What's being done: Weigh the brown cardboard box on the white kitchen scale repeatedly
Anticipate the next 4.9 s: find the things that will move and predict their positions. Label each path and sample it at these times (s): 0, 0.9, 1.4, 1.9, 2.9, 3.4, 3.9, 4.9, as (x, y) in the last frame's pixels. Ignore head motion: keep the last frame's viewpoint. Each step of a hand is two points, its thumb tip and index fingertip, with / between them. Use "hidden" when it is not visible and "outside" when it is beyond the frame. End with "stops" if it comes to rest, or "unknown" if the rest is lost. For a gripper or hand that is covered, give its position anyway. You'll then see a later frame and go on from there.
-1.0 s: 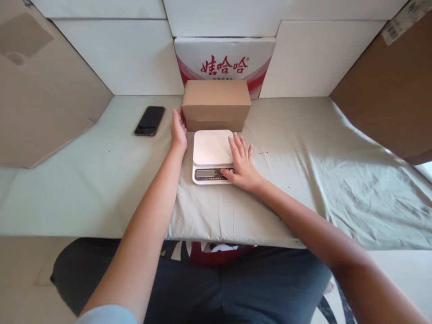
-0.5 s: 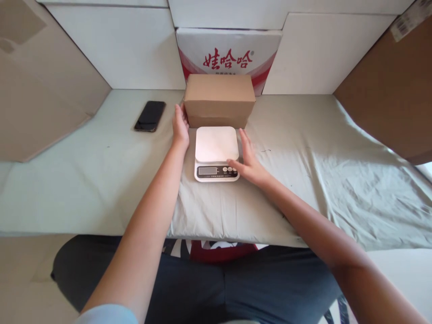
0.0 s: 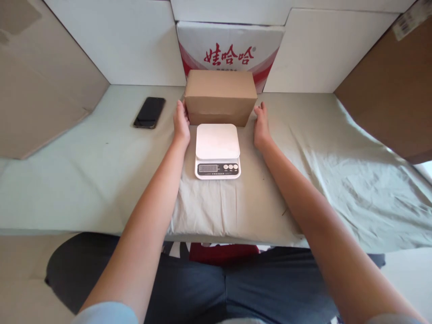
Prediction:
brown cardboard box: (220, 97) (222, 97) (222, 97) (223, 83) (223, 116) (224, 120) stops
left hand: (175, 98)/(192, 97) (180, 98)/(195, 100) (181, 95)/(196, 101) (167, 96)/(188, 98) (170, 142)/(182, 124) (172, 143)/(185, 127) (163, 143)/(175, 122) (161, 141)/(173, 122)
right hand: (254, 108)/(259, 97) (243, 107)/(241, 99) (244, 106)/(242, 96) (254, 96)/(251, 76) (254, 144)/(257, 114) (251, 146)/(260, 117) (265, 142)/(272, 113) (268, 137)/(263, 121)

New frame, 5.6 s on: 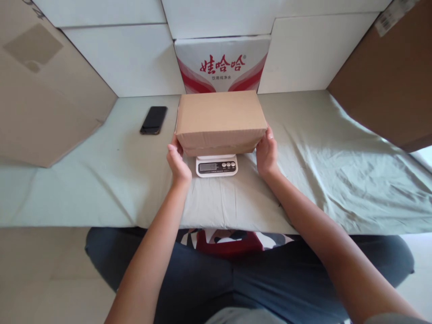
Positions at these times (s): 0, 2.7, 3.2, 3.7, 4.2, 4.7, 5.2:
brown cardboard box: (221, 122) (218, 104) (216, 93) (214, 113) (215, 121) stops
left hand: (167, 145)/(179, 129) (172, 106)/(189, 108) (163, 100)/(186, 101) (151, 147)/(176, 127) (164, 145)/(180, 132) (168, 144)/(180, 133) (162, 144)/(169, 129)
right hand: (267, 135)/(259, 118) (246, 106)/(237, 102) (249, 97)/(241, 89) (250, 133)/(245, 113) (249, 135)/(244, 120) (250, 135)/(244, 121) (256, 134)/(251, 122)

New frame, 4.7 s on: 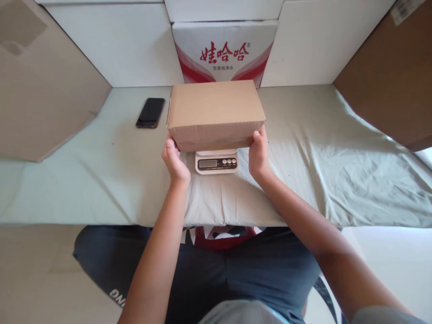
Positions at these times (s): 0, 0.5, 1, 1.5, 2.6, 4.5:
brown cardboard box: (216, 116) (217, 116) (217, 116) (217, 116) (218, 116) (216, 96)
left hand: (165, 139)/(178, 127) (159, 139)/(167, 123) (155, 139)/(168, 123) (157, 138)/(170, 123) (157, 138)/(174, 121) (174, 99)/(188, 100)
right hand: (253, 130)/(247, 116) (259, 130)/(255, 116) (267, 128)/(263, 114) (266, 125)/(259, 118) (265, 125)/(250, 117) unknown

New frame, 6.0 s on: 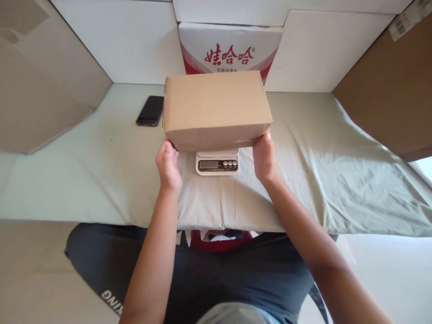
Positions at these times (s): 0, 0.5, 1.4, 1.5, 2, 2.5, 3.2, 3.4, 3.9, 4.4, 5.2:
brown cardboard box: (217, 112) (221, 118) (221, 118) (221, 118) (221, 118) (222, 119) (218, 87) (220, 87) (219, 95) stops
left hand: (167, 143)/(179, 130) (176, 139)/(186, 129) (158, 138)/(160, 117) (160, 138)/(165, 119) (162, 135)/(172, 120) (170, 141)/(181, 127) (175, 100)/(189, 103) (180, 96)/(192, 98) (178, 102)/(193, 101) (175, 96)/(192, 101) (178, 98)/(193, 98)
right hand: (268, 132)/(250, 112) (266, 133)/(253, 115) (296, 130)/(283, 113) (291, 130)/(277, 116) (275, 131)/(259, 122) (264, 133)/(250, 124) (260, 99)/(247, 85) (254, 98)/(246, 88) (247, 100)/(244, 92) (244, 104)/(240, 97) (243, 105)/(241, 99)

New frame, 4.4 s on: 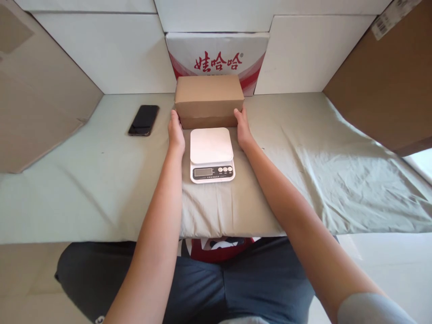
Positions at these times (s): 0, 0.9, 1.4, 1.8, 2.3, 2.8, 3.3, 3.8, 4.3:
brown cardboard box: (209, 101) (210, 100) (209, 97) (206, 88) (213, 118) (214, 123) stops
left hand: (166, 104)/(185, 108) (170, 105)/(185, 104) (168, 106)/(183, 103) (157, 105)/(176, 100) (157, 149)/(177, 133) (160, 151)/(179, 137) (160, 151)/(176, 135) (126, 157)/(137, 134) (140, 154)/(155, 134)
right hand: (236, 108)/(232, 100) (236, 109)/(233, 103) (232, 111)/(231, 102) (232, 108)/(235, 93) (241, 150)/(244, 129) (241, 151)/(243, 130) (241, 149)/(241, 130) (276, 132)/(273, 122) (265, 136)/(258, 122)

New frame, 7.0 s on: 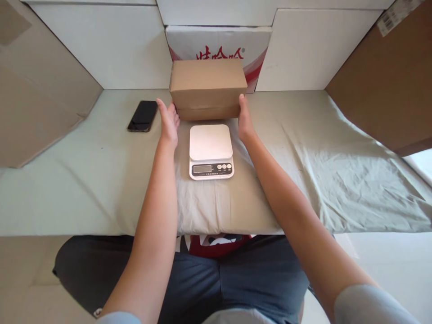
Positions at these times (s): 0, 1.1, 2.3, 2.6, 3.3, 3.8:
brown cardboard box: (208, 89) (213, 121) stops
left hand: (152, 93)/(182, 92) (143, 157)/(181, 131) (144, 154)/(183, 131) (143, 155)/(183, 132) (128, 156)/(161, 129) (132, 157)/(163, 130)
right hand: (242, 91)/(226, 92) (253, 140)/(243, 120) (253, 141)/(244, 122) (252, 141)/(245, 121) (271, 135)/(266, 121) (270, 135)/(263, 122)

